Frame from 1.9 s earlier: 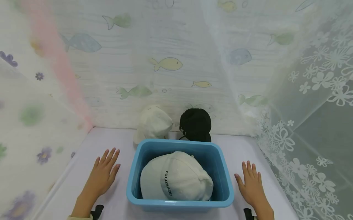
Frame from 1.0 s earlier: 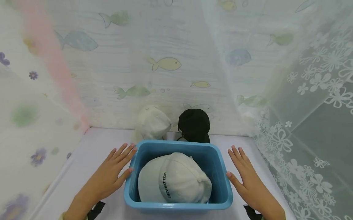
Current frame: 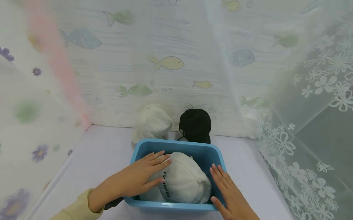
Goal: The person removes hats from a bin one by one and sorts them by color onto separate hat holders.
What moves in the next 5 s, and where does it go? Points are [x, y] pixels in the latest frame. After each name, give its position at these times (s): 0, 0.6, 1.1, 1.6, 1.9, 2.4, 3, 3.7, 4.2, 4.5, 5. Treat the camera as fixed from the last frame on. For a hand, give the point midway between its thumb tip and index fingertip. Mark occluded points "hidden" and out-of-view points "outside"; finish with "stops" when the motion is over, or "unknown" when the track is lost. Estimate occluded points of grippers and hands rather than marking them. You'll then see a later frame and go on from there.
white Colorado baseball cap: [177, 178] [177, 178] [177, 178] [178, 180] [178, 181] [177, 181] [177, 181] [180, 183] [172, 184] [174, 184] [186, 176]
left hand: [167, 170] [175, 170] [190, 171] [197, 178] [200, 180] [199, 180] [196, 177] [192, 173] [185, 168] [184, 163] [184, 149]
right hand: [209, 182] [209, 184] [211, 186] [211, 187] [213, 186] [216, 184] [216, 184] [217, 184] [215, 185] [217, 185] [219, 184]

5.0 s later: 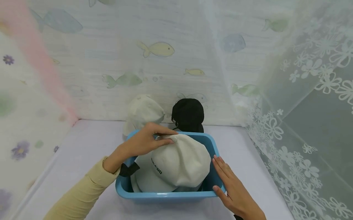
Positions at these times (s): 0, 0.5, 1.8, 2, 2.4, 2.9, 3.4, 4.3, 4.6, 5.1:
white Colorado baseball cap: [173, 163] [167, 154] [140, 108] [140, 110] [140, 112] [144, 114] stops
left hand: [174, 139] [163, 129] [137, 84] [138, 85] [142, 89] [147, 95] [146, 95] [135, 95] [129, 96] [118, 112]

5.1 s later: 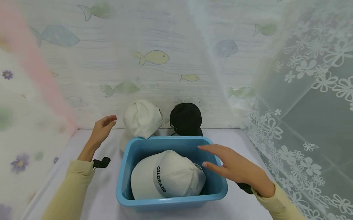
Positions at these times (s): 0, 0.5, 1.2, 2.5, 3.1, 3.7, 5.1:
left hand: [114, 117] [115, 138] [116, 142] [109, 135] [110, 136] [115, 137] [116, 140]
right hand: [199, 155] [169, 118] [158, 114] [153, 111] [153, 114] [154, 118] [153, 120]

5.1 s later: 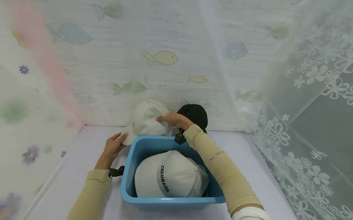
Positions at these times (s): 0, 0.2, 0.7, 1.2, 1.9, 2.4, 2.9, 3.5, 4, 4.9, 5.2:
left hand: [123, 132] [124, 133] [121, 135] [121, 128] [127, 118] [135, 113] [164, 125] [185, 145] [189, 153] [191, 164] [191, 165]
right hand: [159, 116] [159, 116] [164, 113] [168, 115] [187, 140] [200, 160] [207, 173] [211, 179] [210, 179] stops

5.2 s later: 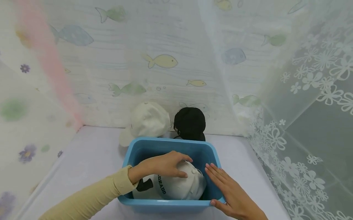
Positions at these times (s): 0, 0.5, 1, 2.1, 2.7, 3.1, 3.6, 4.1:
white Colorado baseball cap: [170, 180] [170, 178] [170, 178] [172, 177] [172, 175] [172, 173] [172, 164] [174, 150]
left hand: [189, 168] [192, 173] [187, 173] [186, 160] [183, 156] [180, 152] [177, 142] [175, 128]

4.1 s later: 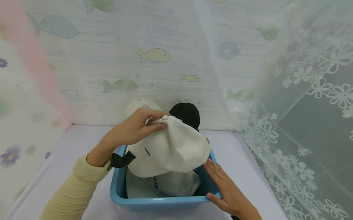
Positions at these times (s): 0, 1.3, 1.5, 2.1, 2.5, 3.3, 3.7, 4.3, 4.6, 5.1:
white Colorado baseball cap: [169, 147] [144, 110] [144, 112] [142, 116] [141, 118] [141, 118] [138, 118] stops
left hand: [169, 125] [141, 86] [146, 89] [146, 95] [144, 102] [142, 101] [124, 95] [99, 117] [101, 126] [110, 129]
right hand: [203, 177] [202, 176] [202, 176] [202, 176] [202, 176] [201, 176] [200, 175] [176, 140] [163, 112] [157, 114]

